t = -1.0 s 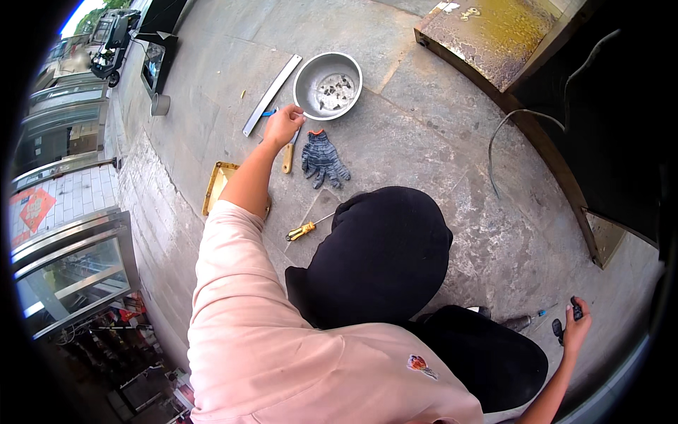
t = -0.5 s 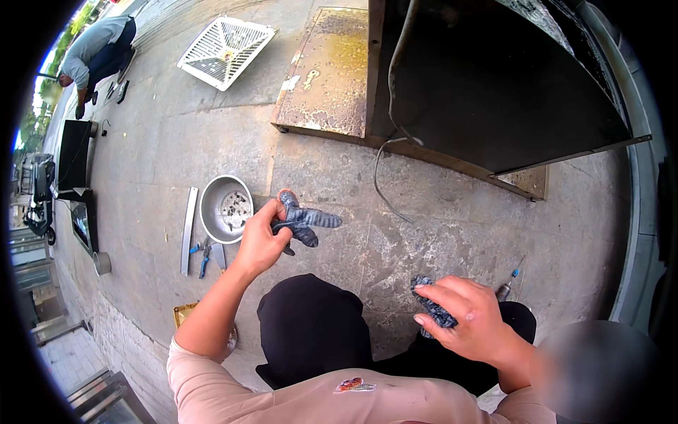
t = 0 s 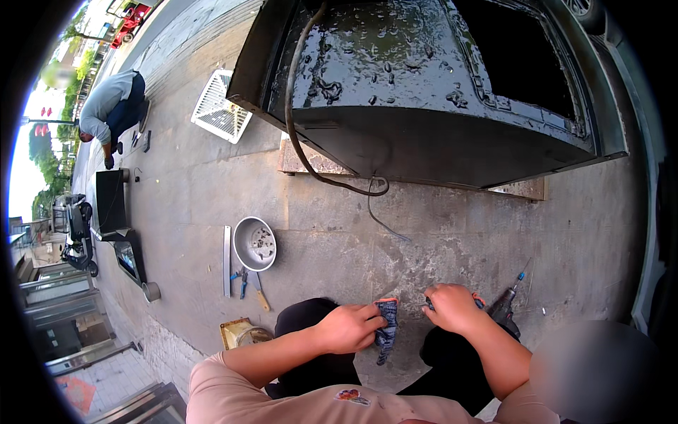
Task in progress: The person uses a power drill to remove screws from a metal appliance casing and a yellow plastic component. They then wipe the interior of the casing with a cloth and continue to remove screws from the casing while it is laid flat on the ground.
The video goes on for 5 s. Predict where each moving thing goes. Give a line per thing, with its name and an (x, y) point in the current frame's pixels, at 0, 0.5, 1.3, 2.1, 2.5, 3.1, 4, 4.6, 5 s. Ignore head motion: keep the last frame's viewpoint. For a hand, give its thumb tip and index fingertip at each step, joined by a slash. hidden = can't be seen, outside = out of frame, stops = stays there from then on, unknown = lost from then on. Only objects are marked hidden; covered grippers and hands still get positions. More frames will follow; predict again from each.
grey knit work glove with orange cuff: (386, 326) (382, 381) (163, 207) (248, 68) (285, 56) (240, 68) (244, 73) (194, 141) (280, 153)
grey knit work glove with orange cuff: (432, 302) (408, 342) (639, 267) (588, 138) (588, 146) (605, 162) (607, 161) (612, 167) (615, 174)
black metal appliance casing: (429, 85) (429, 85) (429, 85) (429, 85) (447, 89) (445, 94) (443, 94) (467, 119) (468, 100)
left hand: (372, 335)/(382, 325) (370, 386)/(373, 377) (176, 231)/(174, 210) (239, 70)/(258, 113) (281, 77)/(268, 99) (227, 92)/(219, 104) (226, 96)/(222, 98) (191, 146)/(198, 170) (271, 158)/(314, 152)
right hand: (425, 312)/(433, 301) (406, 347)/(411, 341) (660, 260)/(647, 261) (605, 135)/(597, 137) (593, 145)/(606, 169) (619, 170)/(626, 178) (624, 166)/(629, 167) (615, 161)/(624, 171) (618, 166)/(630, 173)

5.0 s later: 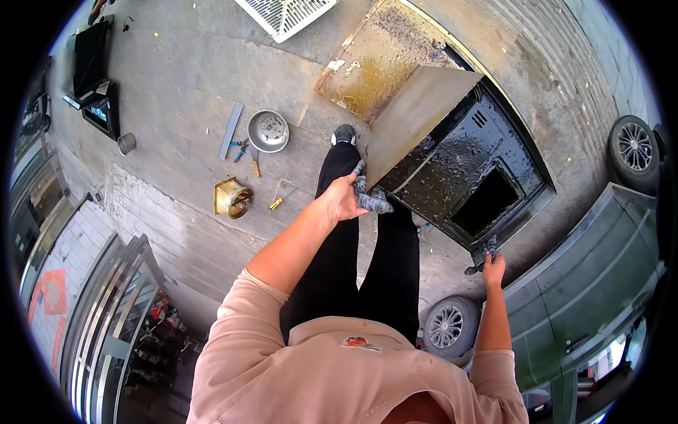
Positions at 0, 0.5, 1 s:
grey knit work glove with orange cuff: (370, 195) (362, 174) (370, 182)
left hand: (355, 171)/(377, 181) (351, 154)/(364, 160) (361, 163)/(376, 167)

